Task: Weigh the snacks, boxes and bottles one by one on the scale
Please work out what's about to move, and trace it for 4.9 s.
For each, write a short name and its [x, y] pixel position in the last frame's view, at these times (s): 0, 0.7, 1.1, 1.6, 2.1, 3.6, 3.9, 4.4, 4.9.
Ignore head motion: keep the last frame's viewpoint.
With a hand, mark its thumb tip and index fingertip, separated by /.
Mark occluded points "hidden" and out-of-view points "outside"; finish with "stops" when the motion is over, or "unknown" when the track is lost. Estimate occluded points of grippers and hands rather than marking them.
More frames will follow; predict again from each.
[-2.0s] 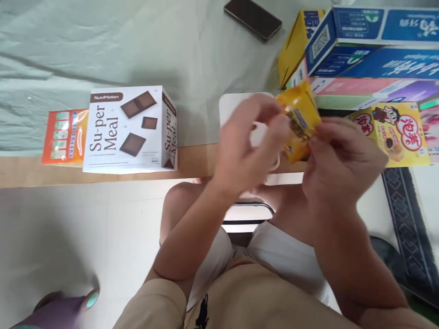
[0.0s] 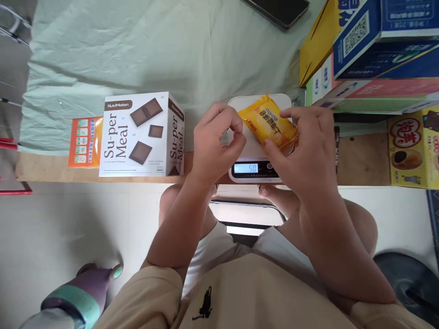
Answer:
yellow snack packet: [268, 123] [256, 120] [107, 121] [102, 139] [84, 136] stops
brown cocoa snack packet: [337, 146] hidden hidden hidden hidden [329, 144] [357, 145] [303, 140] [263, 129]
left hand: [241, 128]/[238, 139] [89, 104]/[115, 107] outside outside outside [388, 203]/[374, 160] [387, 200]/[370, 164] [293, 143]/[296, 133] [253, 125]/[248, 116]
right hand: [269, 142]/[277, 116] [253, 147]/[260, 113] [125, 147]/[104, 107] [107, 123]/[67, 123] [225, 129]/[266, 129] [339, 148]/[342, 138] [346, 147]/[365, 135] [323, 142]/[336, 126] [325, 145]/[334, 134]

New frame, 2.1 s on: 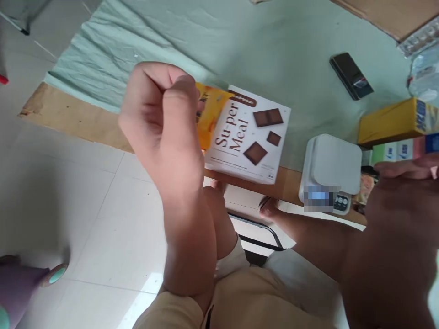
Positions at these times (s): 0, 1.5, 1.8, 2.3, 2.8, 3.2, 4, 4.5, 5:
brown cocoa snack packet: hidden [379, 190] [412, 199] [407, 185] [364, 165] [362, 166] [362, 166] [360, 166] [346, 166]
left hand: [183, 72]/[195, 108] outside/[422, 212] outside/[418, 214] [388, 184]/[393, 177] [348, 158]/[342, 150] [374, 156]/[343, 149] [371, 152]/[351, 154] [360, 171]/[357, 169] [332, 183]/[356, 181]
right hand: [427, 166]/[428, 173] [383, 195]/[383, 188] [391, 197]/[403, 192] [413, 191]/[415, 182] [411, 193]/[422, 187] [386, 189]/[390, 181] [382, 188]/[387, 180] [392, 189]/[395, 181] [399, 191]/[395, 184]

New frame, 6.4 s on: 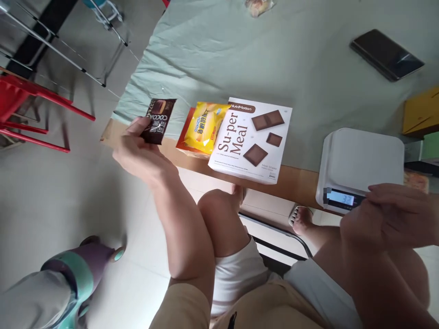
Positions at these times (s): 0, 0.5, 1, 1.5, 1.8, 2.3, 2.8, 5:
brown cocoa snack packet: [158, 121] [179, 148] stops
clear-wrapped square pastry: [416, 181] [416, 181] [416, 181] outside outside [433, 155] [433, 155] hidden
left hand: [142, 132]/[145, 118] [143, 131]/[148, 117] outside outside outside [422, 177]/[407, 145] [392, 151]/[376, 129] unknown
right hand: [362, 194]/[362, 201] [398, 204]/[395, 212] outside [409, 198]/[432, 173] [438, 203]/outside [420, 187]/[430, 160] outside [296, 188]/[312, 153]

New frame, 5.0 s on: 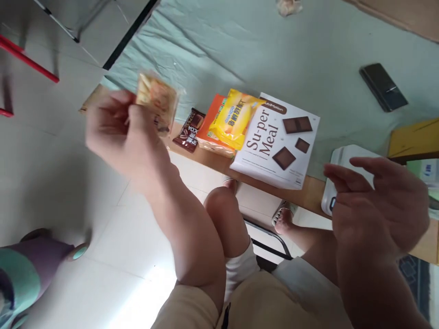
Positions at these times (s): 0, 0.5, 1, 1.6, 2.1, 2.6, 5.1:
yellow cream puff box: outside outside outside outside outside outside [417, 48]
right hand: [337, 195]/[373, 163] [368, 211]/[401, 187] outside outside outside outside outside

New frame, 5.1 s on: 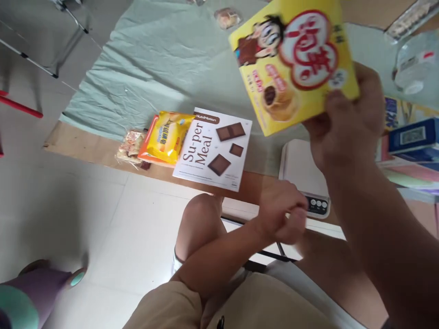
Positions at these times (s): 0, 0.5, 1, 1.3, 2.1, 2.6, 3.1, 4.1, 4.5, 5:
yellow cream puff box: [295, 62] [192, 91] [193, 95] [193, 97] [196, 89] stops
blue toothpaste box: [415, 146] [415, 146] [415, 146] [415, 146] [415, 146] outside outside [266, 157] [265, 154] [257, 150]
left hand: [303, 208]/[302, 211] [266, 179]/[274, 177] [229, 171]/[249, 155] [181, 149]/[202, 160] [355, 189]/[349, 204] outside/[424, 103] outside [251, 217]/[254, 205] [272, 222]/[273, 209] [310, 241]/[303, 249]
right hand: [321, 96]/[333, 69] [211, 77]/[206, 73] unknown

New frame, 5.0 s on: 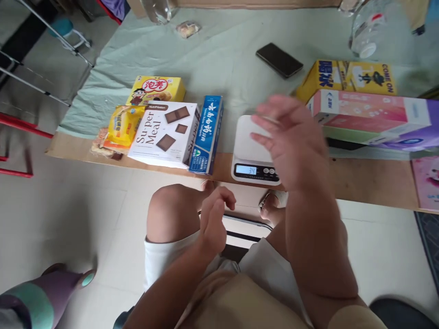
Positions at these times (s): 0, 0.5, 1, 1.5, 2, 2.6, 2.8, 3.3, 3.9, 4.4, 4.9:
pink toothpaste box: [370, 109] [365, 105] [304, 107] [257, 138] [257, 138] [251, 137] [227, 137] [225, 138] [228, 133] stops
green toothpaste box: [357, 134] [357, 134] [357, 134] [357, 134] [357, 134] [357, 134] [357, 134] [357, 134] [357, 134] [341, 118] [333, 114]
left hand: [218, 193]/[230, 209] [324, 103]/[324, 100] [269, 134]/[259, 116] [227, 196]/[229, 178] [230, 196]/[231, 183] [232, 193]/[225, 165] [238, 208]/[221, 175] [236, 198]/[219, 173] [278, 189]/[282, 179] [311, 107]/[300, 101] [319, 161]/[282, 122]

